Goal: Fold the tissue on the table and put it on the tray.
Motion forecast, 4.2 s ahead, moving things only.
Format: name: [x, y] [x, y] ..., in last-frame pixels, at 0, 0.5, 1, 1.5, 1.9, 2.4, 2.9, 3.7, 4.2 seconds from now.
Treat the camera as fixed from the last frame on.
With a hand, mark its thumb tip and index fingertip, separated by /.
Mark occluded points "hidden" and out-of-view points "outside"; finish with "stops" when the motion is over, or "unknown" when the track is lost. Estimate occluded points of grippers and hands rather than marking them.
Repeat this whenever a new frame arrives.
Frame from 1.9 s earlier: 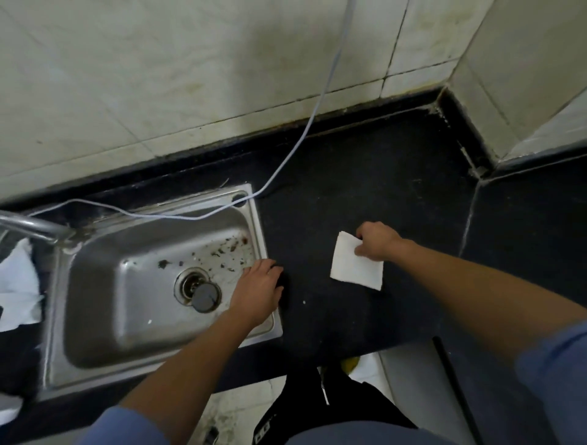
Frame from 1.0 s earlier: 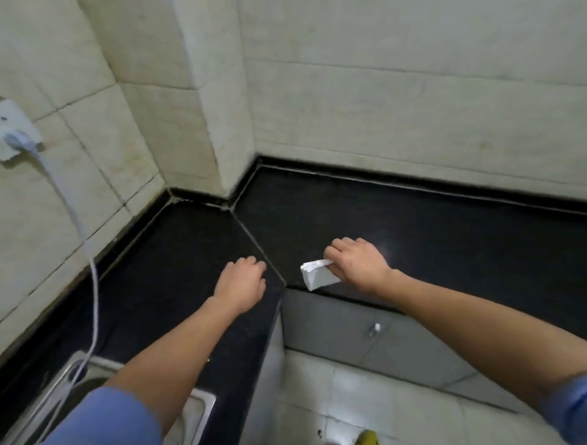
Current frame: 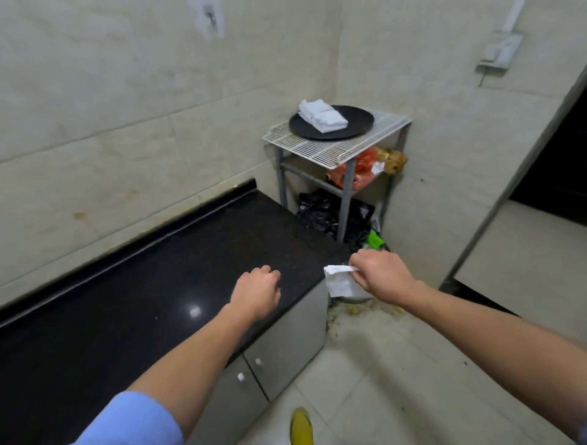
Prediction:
white paper tissue: [345, 283] [379, 184] [373, 108] [340, 87] [323, 98] [317, 104] [318, 105] hidden hidden
left hand: [280, 284]/[277, 279] [323, 181]/[322, 179] [336, 134]/[333, 133] [333, 116]/[328, 116] [330, 120]/[325, 119] [329, 120]/[324, 119] [330, 119]/[323, 120] [239, 273]/[233, 282] outside
right hand: [356, 277]/[362, 271] [383, 169]/[382, 168] [378, 95]/[376, 95] [343, 74]/[342, 75] [322, 86]/[322, 86] [313, 99]/[309, 96] [315, 107]/[309, 102] [223, 220]/[219, 223] outside

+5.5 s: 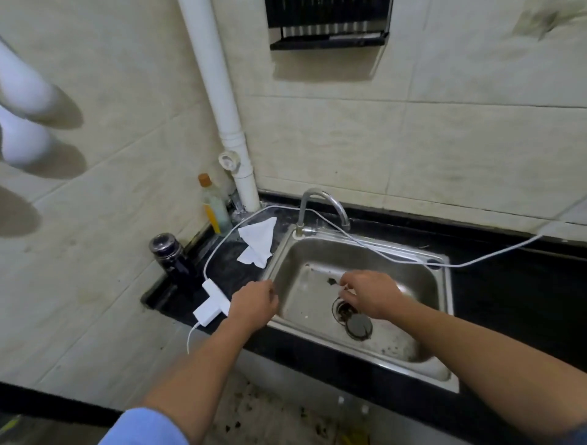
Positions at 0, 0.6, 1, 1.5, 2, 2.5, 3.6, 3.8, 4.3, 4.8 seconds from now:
white paper tissue: [258, 241] [258, 241] [257, 237] [290, 235] [451, 328] outside [551, 345] [560, 333] [560, 333] [554, 347]
left hand: [275, 293]/[272, 292] [269, 249]/[265, 243] [264, 250]/[265, 248] [282, 240]/[283, 236] [437, 307]/[438, 302] [566, 334]/[575, 337] [509, 308]/[518, 297] [520, 290]/[519, 279] [519, 341]/[518, 322] [500, 335]/[499, 330]
right hand: [338, 289]/[340, 282] [317, 254]/[319, 253] [324, 270]/[327, 273] [343, 278]/[346, 278] [522, 386]/[523, 381] outside outside outside outside outside

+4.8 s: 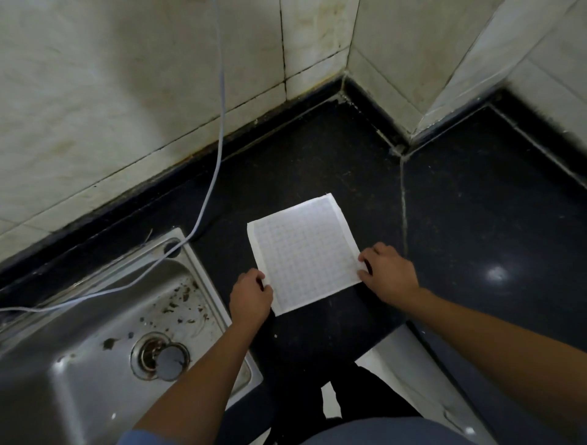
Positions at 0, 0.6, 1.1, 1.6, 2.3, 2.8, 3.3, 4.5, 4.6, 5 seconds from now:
white paper tissue: [305, 253] [310, 259] [318, 265] [314, 255] [314, 256] [314, 256] [281, 258] [286, 262] [286, 262] [282, 259]
left hand: [265, 286]/[263, 279] [290, 323]/[291, 316] [270, 277]/[271, 269] [266, 239]/[263, 236] [269, 285]/[267, 282] [274, 273]/[276, 253] [228, 299]/[229, 281] [251, 283]/[240, 260] [242, 295]/[231, 275] [219, 304]/[218, 286]
right hand: [360, 270]/[361, 259] [376, 304]/[374, 296] [370, 263]/[367, 261] [356, 228]/[357, 225] [370, 266]/[371, 268] [349, 245]/[356, 249] [274, 264]/[277, 261] [281, 246]/[282, 228] [281, 247]/[283, 234] [279, 252]/[276, 245]

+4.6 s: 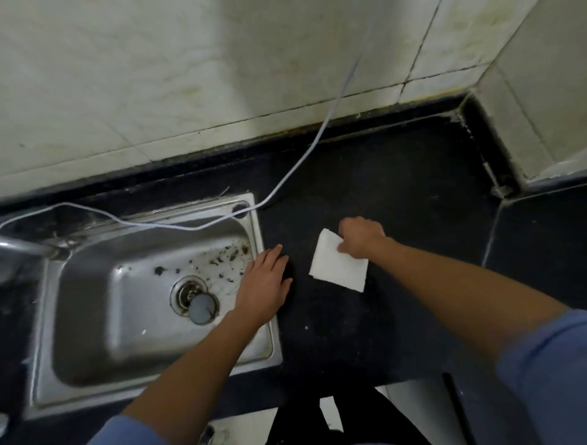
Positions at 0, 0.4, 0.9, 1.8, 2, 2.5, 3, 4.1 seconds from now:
white paper tissue: [338, 262] [340, 258] [421, 334] hidden hidden hidden hidden hidden
left hand: [290, 277]/[285, 255] [269, 278]/[272, 261] [346, 277]/[358, 262] unknown
right hand: [340, 246]/[345, 234] [340, 250]/[339, 243] [450, 351]/[451, 345] unknown

